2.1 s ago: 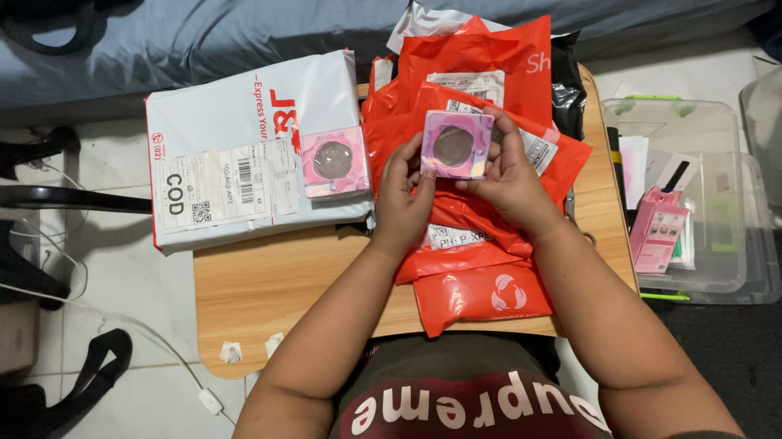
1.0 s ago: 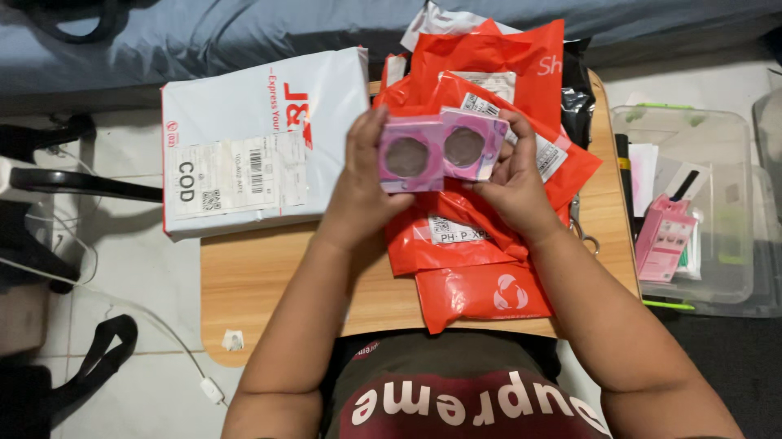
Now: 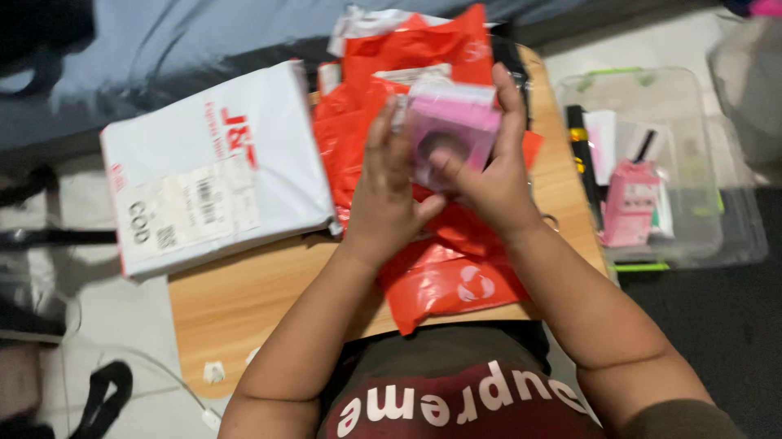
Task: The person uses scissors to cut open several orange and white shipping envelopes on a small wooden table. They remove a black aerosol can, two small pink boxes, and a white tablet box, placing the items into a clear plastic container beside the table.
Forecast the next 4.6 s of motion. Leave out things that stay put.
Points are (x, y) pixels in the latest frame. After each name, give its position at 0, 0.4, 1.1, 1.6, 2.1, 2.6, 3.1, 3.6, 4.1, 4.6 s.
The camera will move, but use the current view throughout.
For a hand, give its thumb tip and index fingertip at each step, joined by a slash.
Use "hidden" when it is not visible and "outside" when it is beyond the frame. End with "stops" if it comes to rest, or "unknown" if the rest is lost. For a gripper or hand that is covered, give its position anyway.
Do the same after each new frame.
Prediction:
small pink box with round window: (453, 98) (537, 100) (620, 103) (613, 94) (616, 105) stops
small pink box with round window: (450, 144) (660, 112) (603, 118) (597, 118) (598, 130) stops
white J&T Express shipping envelope: (217, 171) (217, 171) (217, 171) (217, 171) (217, 171) (217, 171) (217, 171) (217, 171) (217, 171) (246, 158)
small orange envelope with white label: (422, 122) (422, 122) (422, 122) (422, 122) (479, 135) (454, 106) (398, 137) (409, 155) (357, 166) (397, 225)
small metal scissors: (550, 222) (550, 222) (550, 222) (550, 222) (550, 222) (550, 222) (550, 222) (535, 168) (504, 180) (468, 194)
left hand: (449, 194)/(412, 111) (591, 173)/(612, 101) (581, 164)/(589, 144) (581, 168)/(592, 141) (444, 140)/(446, 107) (401, 154)/(380, 111) (449, 217)/(432, 145) (452, 228)/(437, 147) (443, 224)/(422, 170) (167, 212)/(189, 216)
right hand: (438, 157)/(497, 71) (693, 117)/(709, 65) (606, 123)/(626, 89) (612, 141)/(626, 81) (505, 145)/(508, 96) (522, 109)/(530, 91) (434, 190)/(422, 149) (536, 185)/(552, 162) (447, 157)/(449, 140) (340, 187)/(338, 148)

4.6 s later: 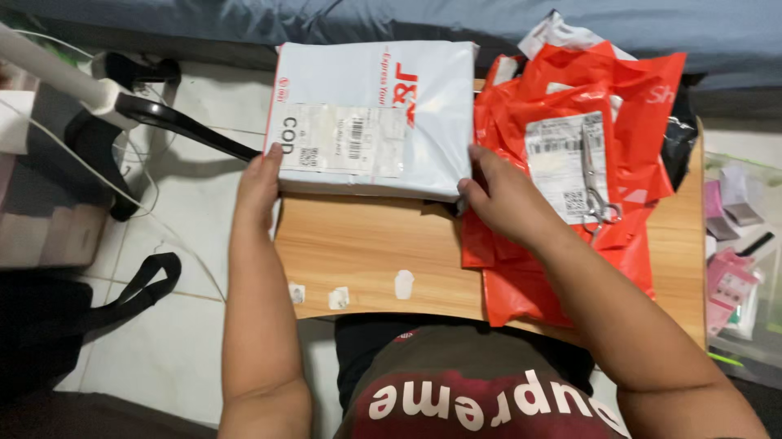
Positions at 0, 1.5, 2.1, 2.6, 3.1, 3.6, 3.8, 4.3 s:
white J&T Express shipping envelope: (373, 119) (543, 100) (533, 108) (520, 137) (503, 141) (499, 132) (483, 129) (475, 129)
left hand: (277, 143)/(288, 153) (423, 137)/(416, 106) (418, 160)/(417, 116) (392, 124)/(405, 114) (363, 114)/(396, 115) (360, 139)/(384, 113) (354, 141)/(372, 109) (346, 145)/(363, 111)
right hand: (461, 179)/(469, 141) (644, 181)/(635, 135) (641, 187)/(629, 146) (699, 199)/(645, 139) (618, 208)/(629, 139) (622, 203)/(624, 133) (620, 181)/(617, 137) (626, 169)/(623, 158)

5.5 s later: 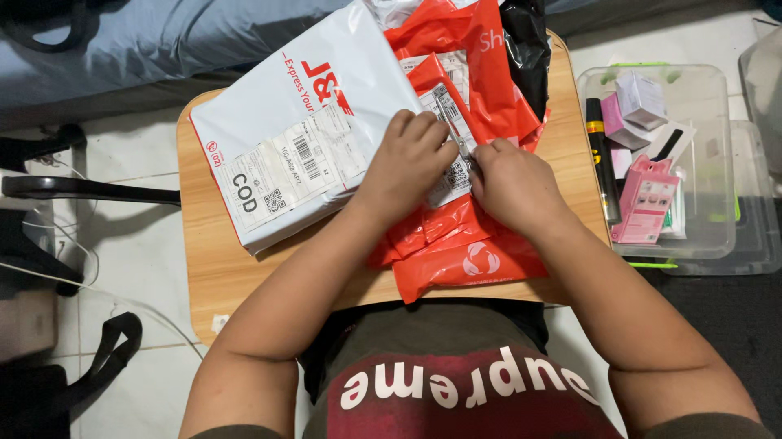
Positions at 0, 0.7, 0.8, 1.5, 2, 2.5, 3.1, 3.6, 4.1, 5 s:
white J&T Express shipping envelope: (312, 128) (318, 96) (331, 108) (332, 94) (373, 60) (379, 120) (370, 133) (335, 137) (335, 137) (317, 134)
small metal scissors: (466, 152) (471, 152) (471, 152) (471, 152) (471, 152) (471, 152) (471, 152) (471, 152) (460, 142) (491, 236)
left hand: (444, 160)/(450, 146) (384, 180)/(368, 176) (402, 204)/(385, 184) (270, 174)/(257, 121) outside (313, 58)/(316, 69) (334, 69)/(330, 30) (411, 197)/(423, 123) (449, 191)/(454, 173) (440, 161)/(439, 147)
right hand: (470, 176)/(482, 163) (397, 204)/(386, 149) (377, 222)/(356, 170) (410, 160)/(416, 107) (516, 85)/(493, 45) (519, 121)/(473, 117) (493, 139)/(459, 132) (502, 162)/(490, 152) (491, 160)/(496, 158) (527, 273)/(493, 231)

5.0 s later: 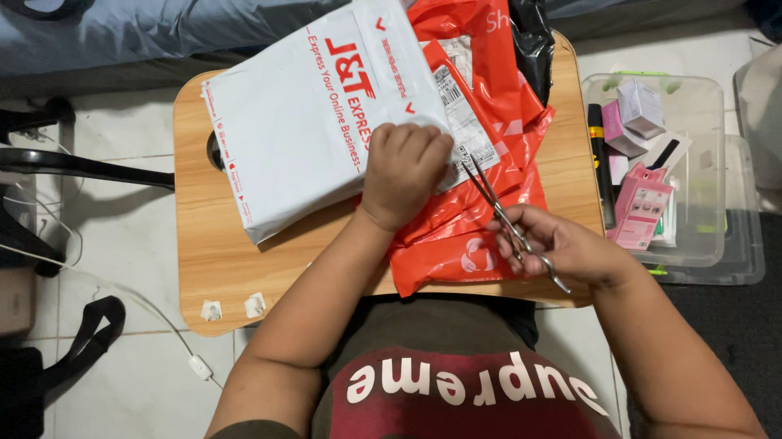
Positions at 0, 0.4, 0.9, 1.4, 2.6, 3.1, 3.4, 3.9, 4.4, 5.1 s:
small metal scissors: (507, 222) (491, 217) (473, 212) (468, 219) (460, 215) (455, 206) (456, 212) (460, 211) (459, 198) (452, 165)
left hand: (445, 154)/(446, 139) (439, 158)/(442, 141) (441, 171)/(444, 158) (442, 170)/(442, 160) (441, 183)/(440, 173) (445, 190)/(442, 178) (443, 187)/(443, 172) (444, 186)/(445, 177) (448, 188)/(445, 177) (450, 188)/(442, 178)
right hand: (525, 269)/(492, 228) (492, 260)/(470, 228) (465, 256)/(460, 224) (456, 260)/(458, 230) (461, 255)/(454, 209) (450, 246)/(446, 199) (449, 255)/(445, 210) (445, 245)/(454, 227) (446, 222)/(456, 210) (445, 192)/(455, 187)

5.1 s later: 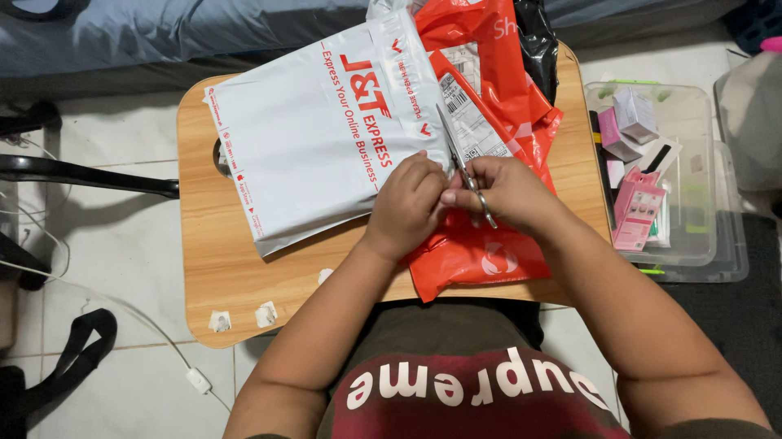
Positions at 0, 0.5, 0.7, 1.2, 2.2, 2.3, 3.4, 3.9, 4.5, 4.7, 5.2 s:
small metal scissors: (466, 173) (458, 171) (460, 169) (455, 155) (446, 115) (446, 112) (436, 77) (429, 57) (427, 41) (424, 40) (422, 67)
left hand: (451, 195)/(444, 185) (432, 145)/(417, 94) (433, 145)/(416, 93) (432, 145)/(412, 92) (428, 155)/(415, 92) (428, 155)/(416, 92) (435, 149)/(417, 99) (433, 156)/(416, 107) (434, 160)/(418, 104) (434, 160)/(418, 105) (431, 155)/(414, 112)
right hand: (446, 199)/(455, 194) (440, 196)/(450, 190) (437, 193)/(448, 190) (434, 178)/(448, 175) (424, 142)/(441, 141) (422, 139)/(440, 139) (414, 100)/(428, 99) (411, 86)/(423, 87) (407, 65)/(423, 68) (406, 63)/(425, 67) (403, 90)/(416, 80)

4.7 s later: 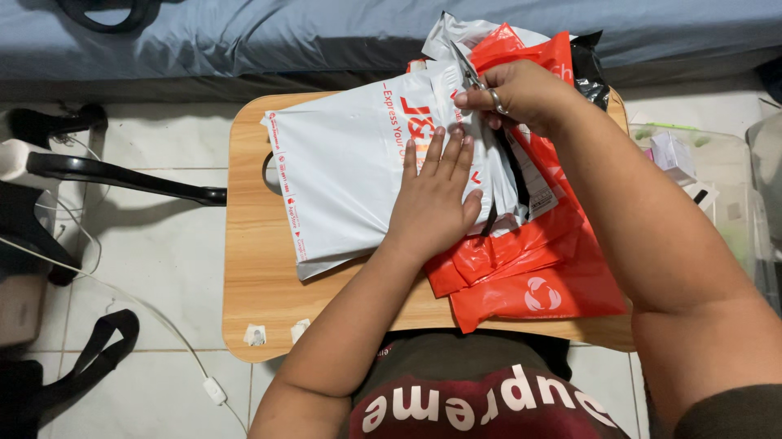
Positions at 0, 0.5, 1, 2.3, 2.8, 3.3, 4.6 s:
small metal scissors: (477, 80) (472, 105) (476, 174) hidden (604, 227) (604, 227) hidden
left hand: (477, 193)/(465, 139) (475, 189)/(461, 146) (493, 162)/(508, 168) (491, 163)/(502, 145) (507, 155)/(504, 143) (506, 148)/(504, 148) (264, 145)/(240, 128)
right hand: (456, 100)/(473, 104) (451, 125)/(464, 116) (483, 234)/(490, 191) (530, 178)/(518, 144) (497, 200)/(486, 183) (496, 210)/(482, 185) (466, 114)/(454, 111)

